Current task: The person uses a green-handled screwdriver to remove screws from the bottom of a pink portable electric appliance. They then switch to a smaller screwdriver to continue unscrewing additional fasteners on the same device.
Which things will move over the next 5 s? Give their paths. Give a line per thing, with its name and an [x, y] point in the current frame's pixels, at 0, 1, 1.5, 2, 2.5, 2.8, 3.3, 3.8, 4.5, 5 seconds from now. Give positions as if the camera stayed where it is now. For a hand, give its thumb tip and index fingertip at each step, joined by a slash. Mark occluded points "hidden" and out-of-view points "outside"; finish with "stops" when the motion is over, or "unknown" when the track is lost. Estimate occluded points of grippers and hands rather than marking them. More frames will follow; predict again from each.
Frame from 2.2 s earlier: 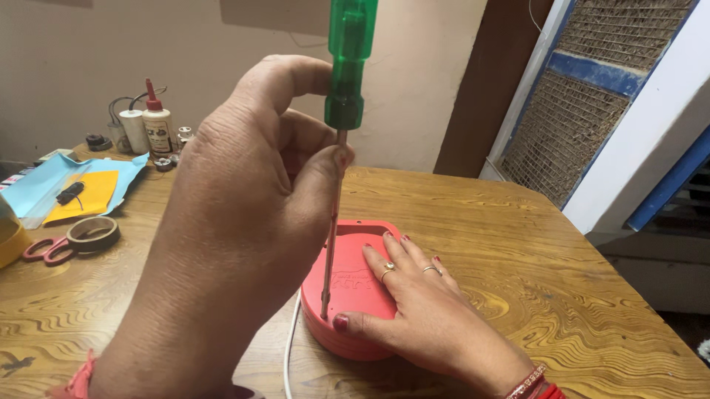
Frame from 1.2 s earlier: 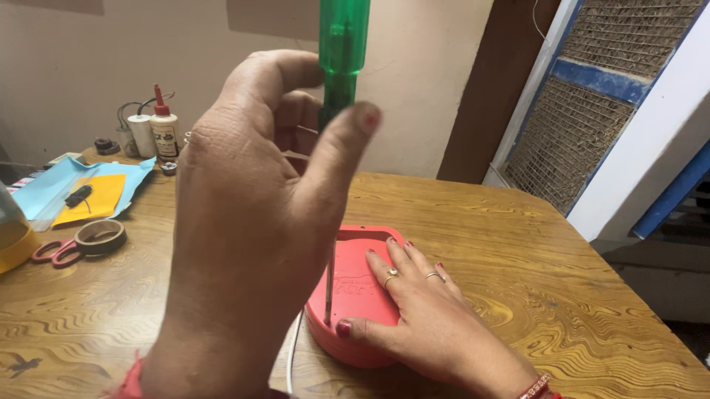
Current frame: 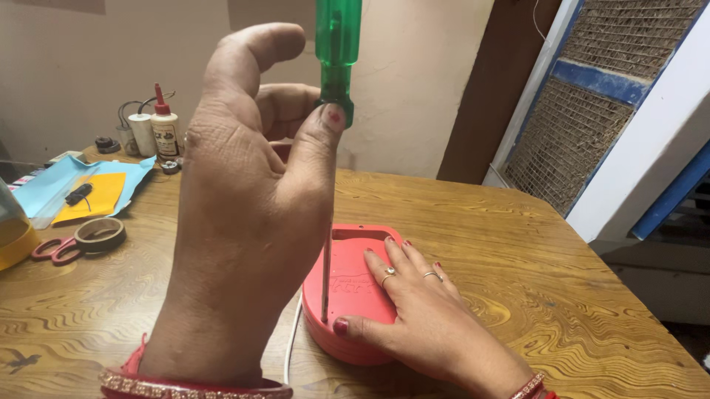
green-handled screwdriver: [337, 111] [346, 122] [339, 115] [334, 129] [320, 114] [337, 120] [333, 113] [336, 121] [338, 128] [319, 119]
left hand: [337, 102]/[299, 28] [384, 119]/[351, 88] [362, 111]/[319, 56] [376, 127]/[360, 96] [325, 99]/[284, 22] [375, 114]/[344, 82] [342, 111]/[317, 64] [357, 125]/[332, 81] [390, 122]/[353, 111] [344, 113]/[327, 87]

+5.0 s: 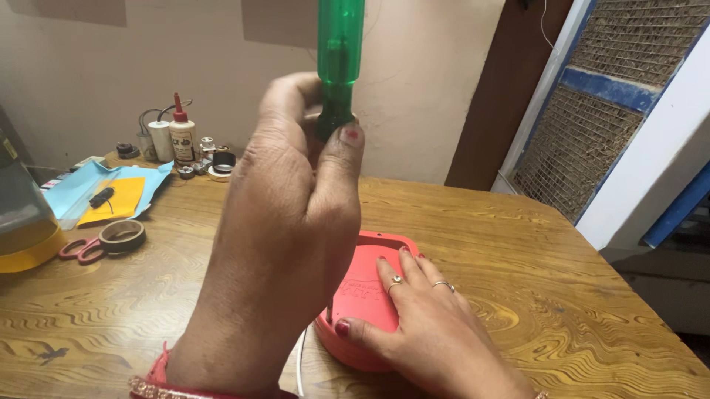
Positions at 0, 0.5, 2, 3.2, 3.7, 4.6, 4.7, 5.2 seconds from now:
green-handled screwdriver: [334, 126] [315, 113] [275, 94] [312, 112] [319, 113] [366, 127] [383, 133] [393, 137]
round pink electric appliance: [362, 299] [361, 297] [349, 300] [338, 292] [339, 293] [348, 299] [359, 306] [369, 314]
left hand: [358, 120]/[341, 96] [337, 112]/[311, 53] [308, 91]/[273, 59] [349, 114]/[310, 79] [356, 114]/[318, 78] [403, 130]/[375, 97] [423, 137]/[397, 107] [412, 150]/[402, 118]
right hand: [346, 323]/[392, 262] [371, 363]/[385, 265] [383, 363]/[380, 271] [351, 357]/[367, 269] [352, 357]/[366, 269] [350, 357]/[361, 255] [345, 356]/[356, 262] [341, 359]/[355, 276]

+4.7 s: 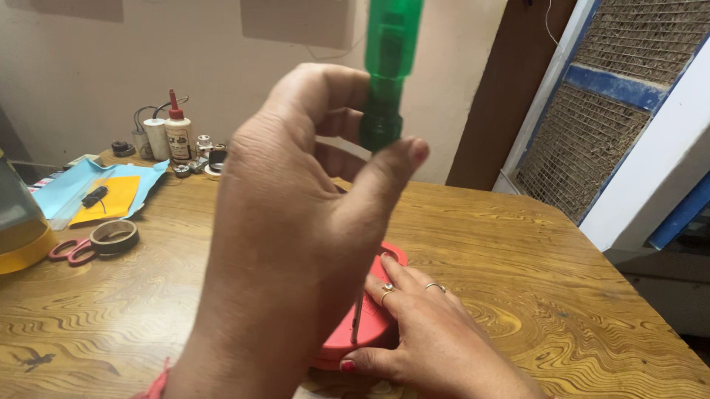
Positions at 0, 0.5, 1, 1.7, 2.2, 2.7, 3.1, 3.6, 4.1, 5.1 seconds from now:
round pink electric appliance: [357, 313] [368, 320] [355, 313] [359, 316] [359, 315] [363, 318] [365, 318] [346, 307] [339, 300] [350, 308]
left hand: [422, 139]/[395, 106] [411, 152]/[400, 118] [409, 157]/[396, 119] [391, 136]/[386, 126] [422, 131]/[379, 125] [419, 133]/[393, 128] [429, 132]/[394, 111] [417, 141]/[373, 117] [398, 135]/[406, 119] [425, 146]/[387, 124]
right hand: [342, 364]/[354, 266] [338, 367]/[353, 280] [348, 367]/[364, 270] [345, 360]/[358, 274] [344, 359]/[366, 278] [342, 363]/[350, 273] [345, 364]/[351, 276] [346, 364]/[360, 262] stops

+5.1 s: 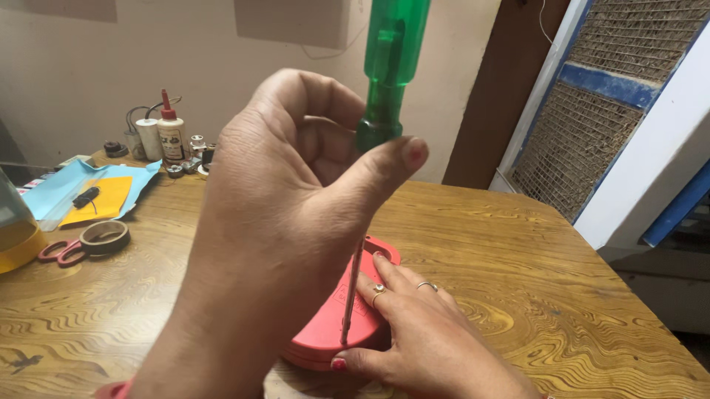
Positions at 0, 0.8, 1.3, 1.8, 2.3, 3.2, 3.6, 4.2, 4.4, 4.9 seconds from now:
green-handled screwdriver: [377, 136] [366, 133] [380, 140] [380, 136] [393, 136] [364, 128] [366, 133] [397, 127] [402, 126] [404, 134]
round pink electric appliance: [344, 308] [338, 304] [336, 302] [346, 309] [338, 307] [338, 305] [340, 312] [339, 299] [333, 299] [333, 308]
left hand: [411, 144]/[374, 123] [405, 141]/[365, 115] [397, 165]/[397, 133] [402, 155]/[361, 110] [407, 157]/[387, 148] [405, 131]/[358, 88] [418, 115]/[407, 129] [455, 139]/[408, 127] [433, 151]/[394, 116] [405, 154]/[397, 125]

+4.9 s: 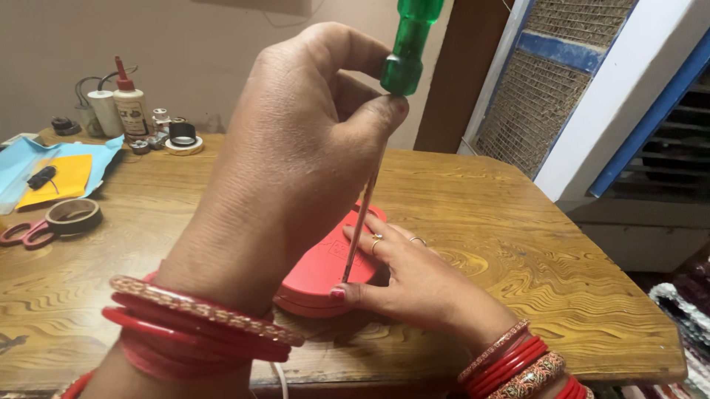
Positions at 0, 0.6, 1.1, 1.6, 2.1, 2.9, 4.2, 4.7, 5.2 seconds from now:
green-handled screwdriver: [399, 81] [375, 77] [394, 75] [390, 76] [378, 70] [380, 60] [370, 56] [401, 77] [397, 65]
round pink electric appliance: [327, 262] [332, 264] [327, 262] [338, 272] [358, 272] [341, 271] [337, 267] [346, 270] [356, 273]
left hand: [402, 98]/[392, 74] [393, 91]/[373, 90] [402, 101]/[380, 96] [397, 89]/[380, 32] [421, 53]/[396, 36] [404, 56]/[393, 15] [393, 53]/[375, 35] [440, 85]/[391, 37] [443, 55]/[401, 3]
right hand: [342, 298]/[349, 228] [344, 306]/[345, 225] [341, 308]/[346, 229] [339, 309]/[336, 232] [332, 308]/[323, 234] [334, 310]/[337, 235] [335, 309]/[333, 220] [334, 298]/[335, 249] [331, 304]/[325, 240]

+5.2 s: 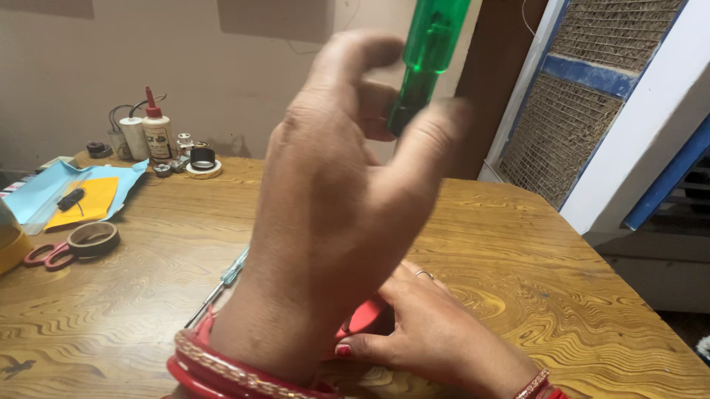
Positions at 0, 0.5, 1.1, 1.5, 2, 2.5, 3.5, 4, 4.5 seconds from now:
green-handled screwdriver: [405, 117] [387, 99] [401, 118] [394, 120] [405, 125] [387, 118] [395, 105] [403, 118] [406, 127]
round pink electric appliance: [365, 316] [343, 307] [341, 306] [356, 314] [366, 317] [357, 316] [363, 317] stops
left hand: [454, 111]/[410, 55] [385, 96]/[378, 48] [390, 94]/[374, 35] [434, 113]/[405, 92] [456, 121]/[406, 104] [438, 91]/[412, 82] [404, 97]/[387, 61] [440, 113]/[404, 101] [449, 121]/[409, 117]
right hand: [337, 351]/[334, 277] [344, 355]/[342, 258] [341, 357]/[340, 261] [340, 355]/[338, 272] [335, 355]/[331, 276] [337, 357]/[335, 276] [333, 353]/[327, 267] [330, 349]/[331, 270] [332, 347]/[336, 277]

